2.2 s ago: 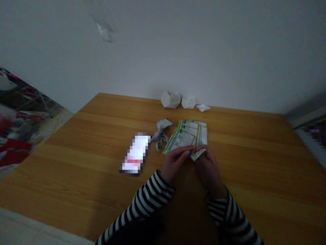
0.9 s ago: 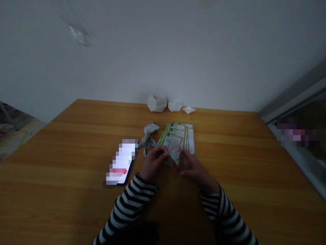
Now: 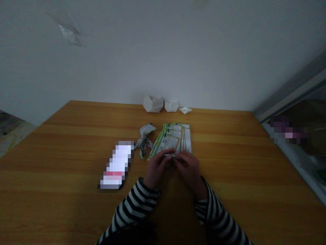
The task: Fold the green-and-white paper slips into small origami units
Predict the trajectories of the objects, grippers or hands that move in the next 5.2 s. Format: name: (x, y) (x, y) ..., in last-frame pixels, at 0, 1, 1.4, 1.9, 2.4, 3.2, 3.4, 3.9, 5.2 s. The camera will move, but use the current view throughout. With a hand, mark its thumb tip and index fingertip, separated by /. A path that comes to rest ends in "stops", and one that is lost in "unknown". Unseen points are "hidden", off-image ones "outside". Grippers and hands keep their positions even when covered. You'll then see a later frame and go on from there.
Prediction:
small folded green-and-white paper slip: (172, 156) (170, 162) (171, 160) (177, 164) (173, 165) (176, 159) (176, 159) (176, 161) (171, 159)
left hand: (172, 157)/(174, 151) (170, 157)/(171, 151) (172, 158)/(171, 153) (176, 162)/(176, 163) (174, 158)/(174, 162) (173, 159)/(176, 152) (174, 166)/(175, 154) (173, 165)/(176, 158) (169, 162)/(172, 159)
right hand: (175, 159)/(173, 159) (177, 163)/(168, 158) (171, 162)/(172, 155) (179, 155)/(182, 147) (175, 160)/(169, 153) (179, 155)/(175, 149) (179, 160)/(174, 150) (177, 167)/(173, 153) (177, 165)/(175, 161)

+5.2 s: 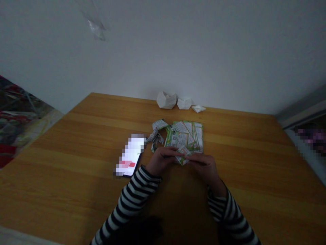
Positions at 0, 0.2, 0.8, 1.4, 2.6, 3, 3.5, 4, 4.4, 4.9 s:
left hand: (180, 158)/(184, 156) (182, 160)/(186, 157) (183, 154)/(182, 156) (183, 151)/(180, 142) (184, 152)/(187, 156) (182, 151)/(186, 159) (179, 150)/(187, 155) (183, 151)/(183, 161) (179, 150)/(180, 160) (180, 152)/(181, 160)
right hand: (188, 163)/(186, 159) (188, 160)/(186, 159) (190, 157)/(190, 158) (188, 153)/(189, 154) (184, 156)/(184, 157) (186, 154)/(190, 153) (189, 153)/(190, 155) (188, 154)/(190, 156) (197, 150)/(191, 157) (187, 153)/(187, 161)

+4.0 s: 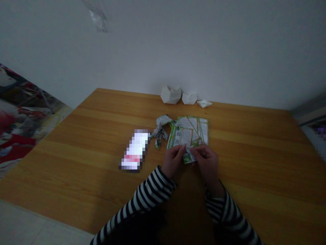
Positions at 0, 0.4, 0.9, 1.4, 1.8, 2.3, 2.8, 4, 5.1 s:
left hand: (187, 147)/(187, 157) (182, 145)/(184, 156) (183, 147)/(185, 155) (188, 150)/(189, 155) (182, 146)/(183, 154) (183, 144)/(184, 153) (186, 147)/(188, 154) (186, 149)/(184, 147) (183, 148)/(184, 148)
right hand: (191, 150)/(194, 152) (201, 146)/(195, 153) (190, 149)/(190, 157) (188, 153)/(192, 160) (189, 153)/(183, 157) (188, 152)/(187, 159) (190, 150)/(190, 159) (182, 161)/(180, 155) (185, 153)/(184, 162)

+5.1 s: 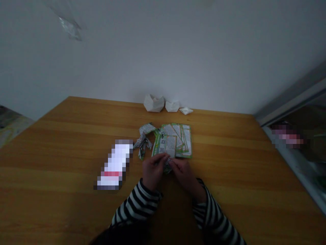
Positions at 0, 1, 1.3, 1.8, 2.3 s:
small folded green-and-white paper slip: (169, 165) (170, 163) (171, 163) (171, 163) (176, 155)
left hand: (167, 158)/(168, 157) (167, 158)/(170, 154) (167, 159)/(171, 151) (166, 157)/(166, 164) (173, 163)/(172, 149)
right hand: (169, 162)/(168, 171) (170, 161)/(168, 166) (171, 162)/(168, 167) (172, 160)/(170, 167) (177, 162)/(173, 155)

